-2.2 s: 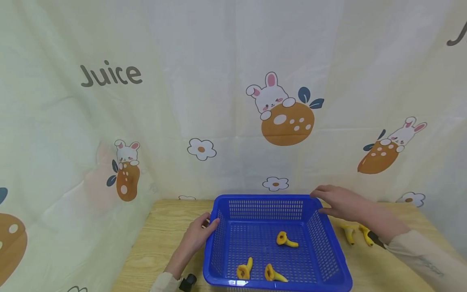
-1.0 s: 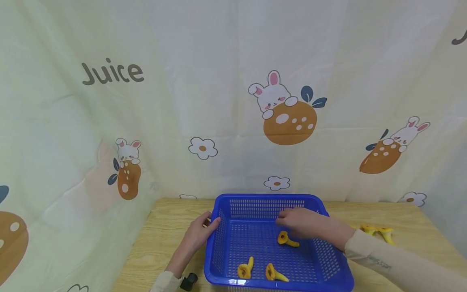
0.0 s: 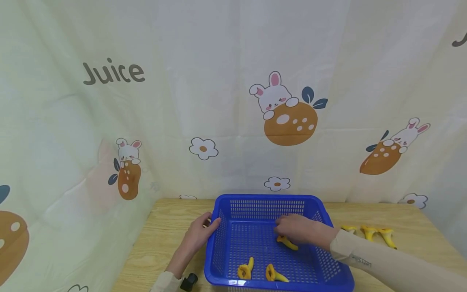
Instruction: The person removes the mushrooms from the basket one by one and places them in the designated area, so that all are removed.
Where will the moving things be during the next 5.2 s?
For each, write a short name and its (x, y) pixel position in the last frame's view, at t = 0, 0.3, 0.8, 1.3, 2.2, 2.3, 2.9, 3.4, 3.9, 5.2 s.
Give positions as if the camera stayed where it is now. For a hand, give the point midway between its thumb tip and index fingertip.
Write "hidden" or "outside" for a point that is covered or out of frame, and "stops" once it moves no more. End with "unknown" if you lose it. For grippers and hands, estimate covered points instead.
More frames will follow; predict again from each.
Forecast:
yellow chanterelle mushroom: (287, 242) (285, 241) (284, 238) (288, 233) (307, 215) (310, 213) (334, 207) (355, 208) (376, 211) hidden
right hand: (286, 234) (285, 233) (285, 231) (289, 225) (311, 210) (314, 208) (337, 203) (357, 204) (378, 207) unknown

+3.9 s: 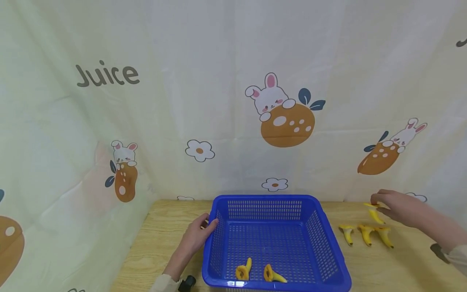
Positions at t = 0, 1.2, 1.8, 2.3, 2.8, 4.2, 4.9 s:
yellow chanterelle mushroom: (374, 213) hidden (398, 238) stops

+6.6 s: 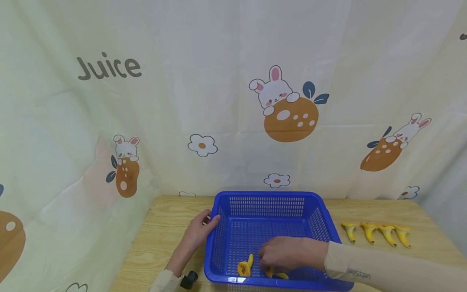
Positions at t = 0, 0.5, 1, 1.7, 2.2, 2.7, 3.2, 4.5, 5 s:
yellow chanterelle mushroom: (274, 273) (274, 272) (276, 263) (292, 238) (314, 219) (341, 209) (366, 204) (421, 227) (420, 235)
right hand: (276, 270) (274, 269) (275, 260) (293, 235) (313, 217) (339, 205) (363, 201) (417, 220) (417, 228)

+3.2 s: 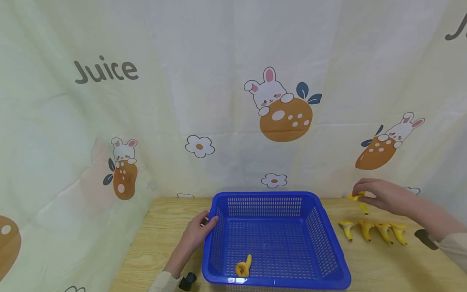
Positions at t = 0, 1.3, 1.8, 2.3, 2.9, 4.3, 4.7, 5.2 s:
yellow chanterelle mushroom: (360, 201) (415, 224) (415, 231) stops
right hand: (359, 200) (413, 218) (413, 225) unknown

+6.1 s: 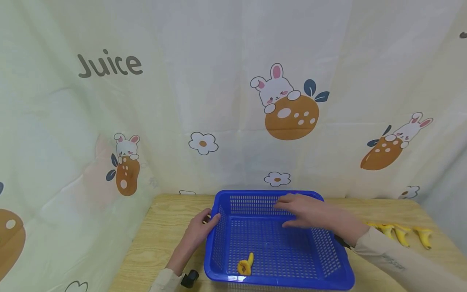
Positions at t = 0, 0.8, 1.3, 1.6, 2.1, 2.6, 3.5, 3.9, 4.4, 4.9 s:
yellow chanterelle mushroom: (246, 265) (246, 265) (246, 265) (245, 268) (250, 269) (254, 258) (276, 231) (292, 217) (313, 208) (337, 206)
right hand: (284, 216) (262, 244) (253, 257) (251, 260) (254, 262) (257, 250) (279, 226) (297, 213) (316, 203) (342, 202)

